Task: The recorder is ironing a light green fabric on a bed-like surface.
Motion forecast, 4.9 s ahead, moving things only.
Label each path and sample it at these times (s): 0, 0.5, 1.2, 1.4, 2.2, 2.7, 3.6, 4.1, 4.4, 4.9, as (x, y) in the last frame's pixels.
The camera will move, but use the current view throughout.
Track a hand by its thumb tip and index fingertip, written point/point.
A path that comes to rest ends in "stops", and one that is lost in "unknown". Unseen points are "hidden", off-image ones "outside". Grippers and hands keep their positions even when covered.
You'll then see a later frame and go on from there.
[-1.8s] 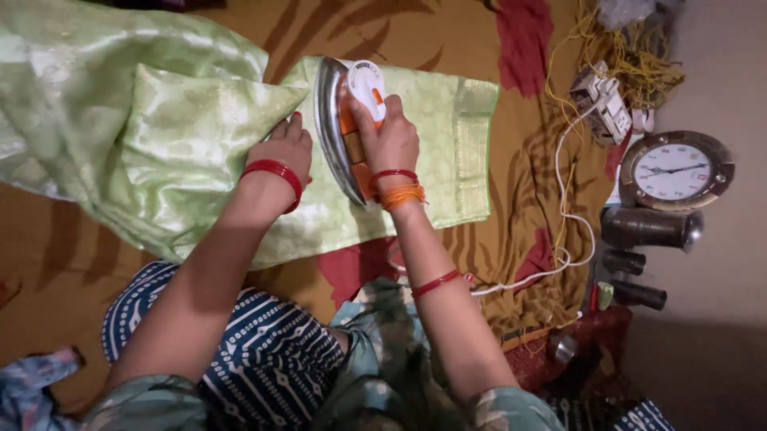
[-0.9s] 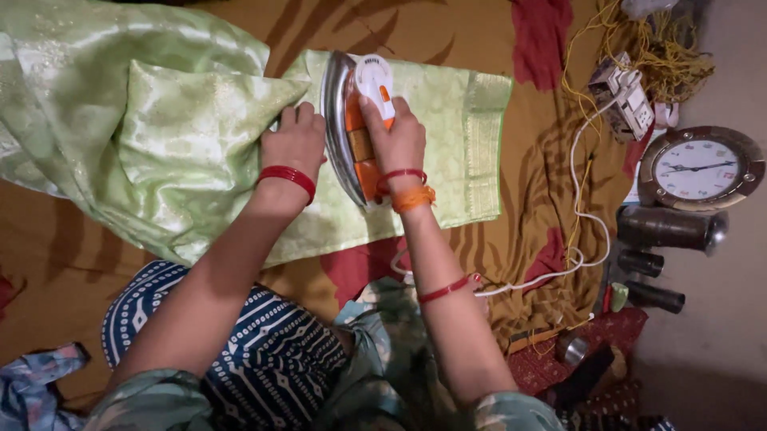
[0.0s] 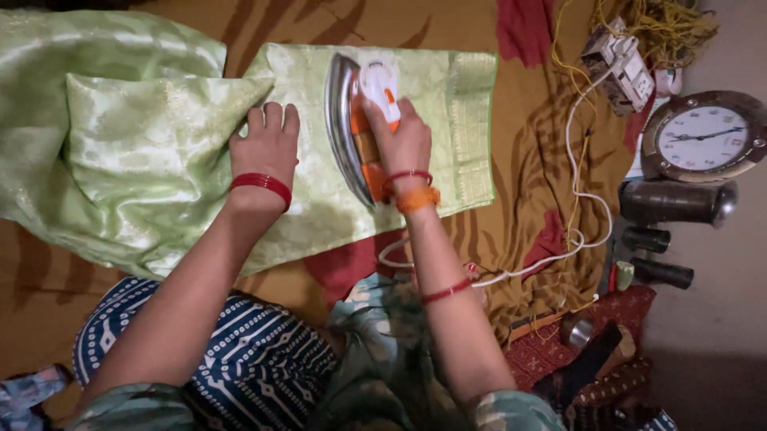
orange and white electric iron: (363, 128) (373, 128) (413, 141) (422, 118) (449, 118) (460, 140) (483, 139) (496, 115) (483, 130) (470, 129)
left hand: (293, 162)/(288, 107) (315, 186)/(317, 121) (315, 185)/(319, 122) (317, 187)/(321, 123) (313, 189)/(320, 123) (313, 190)/(319, 125) (315, 191)/(321, 126) (319, 190)/(324, 125) (314, 193)/(319, 127) (312, 190)/(315, 126)
right hand: (368, 104)/(389, 112) (381, 104)/(400, 116) (424, 117)/(439, 129) (437, 88)/(450, 99) (466, 89)/(476, 99) (479, 112)/(481, 129) (504, 109)/(510, 122) (522, 79)/(525, 98) (505, 98)/(503, 110) (489, 98)/(488, 117)

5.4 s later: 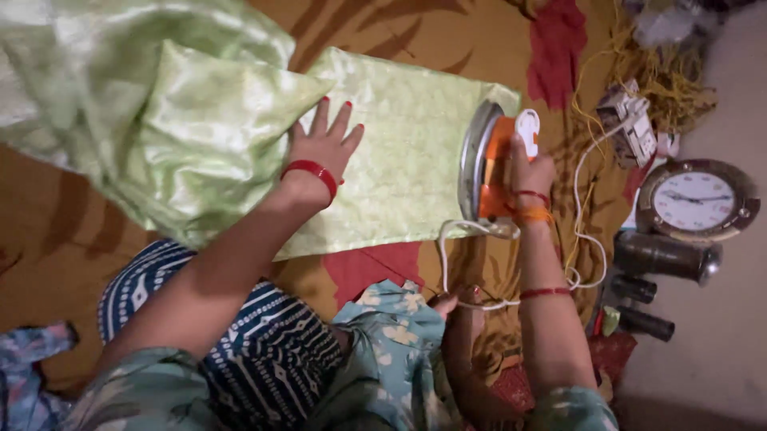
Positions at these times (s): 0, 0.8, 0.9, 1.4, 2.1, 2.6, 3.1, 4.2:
orange and white electric iron: (495, 165) (397, 130) (395, 119) (367, 150) (367, 97) (353, 146) (366, 127) (394, 129)
left hand: (338, 183)/(357, 125) (332, 169)/(329, 133) (330, 168)/(324, 132) (324, 162)/(320, 133) (325, 158)/(322, 127) (316, 136)/(314, 129) (384, 125)/(366, 66) (385, 124)/(408, 70)
right hand: (514, 140)/(516, 155) (409, 116)/(428, 123) (407, 97)/(425, 108) (374, 130)/(389, 137) (379, 67)/(390, 83) (387, 134)/(384, 141) (437, 180)/(466, 160) (446, 183)/(469, 169)

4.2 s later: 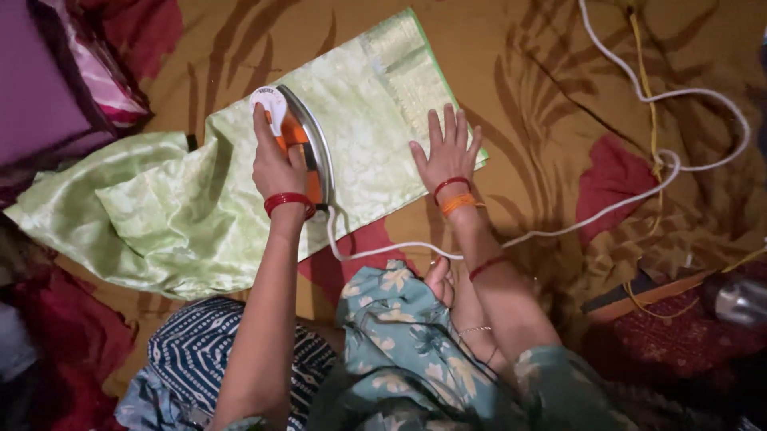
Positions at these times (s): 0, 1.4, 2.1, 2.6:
orange and white electric iron: (292, 148) (305, 120) (314, 159) (354, 160)
left hand: (288, 148)/(251, 105) (300, 126)/(266, 81) (309, 148)/(274, 118) (312, 204)/(289, 186)
right hand: (411, 145)/(431, 113) (354, 170)/(357, 132) (357, 179)/(357, 138) (348, 151)/(359, 128)

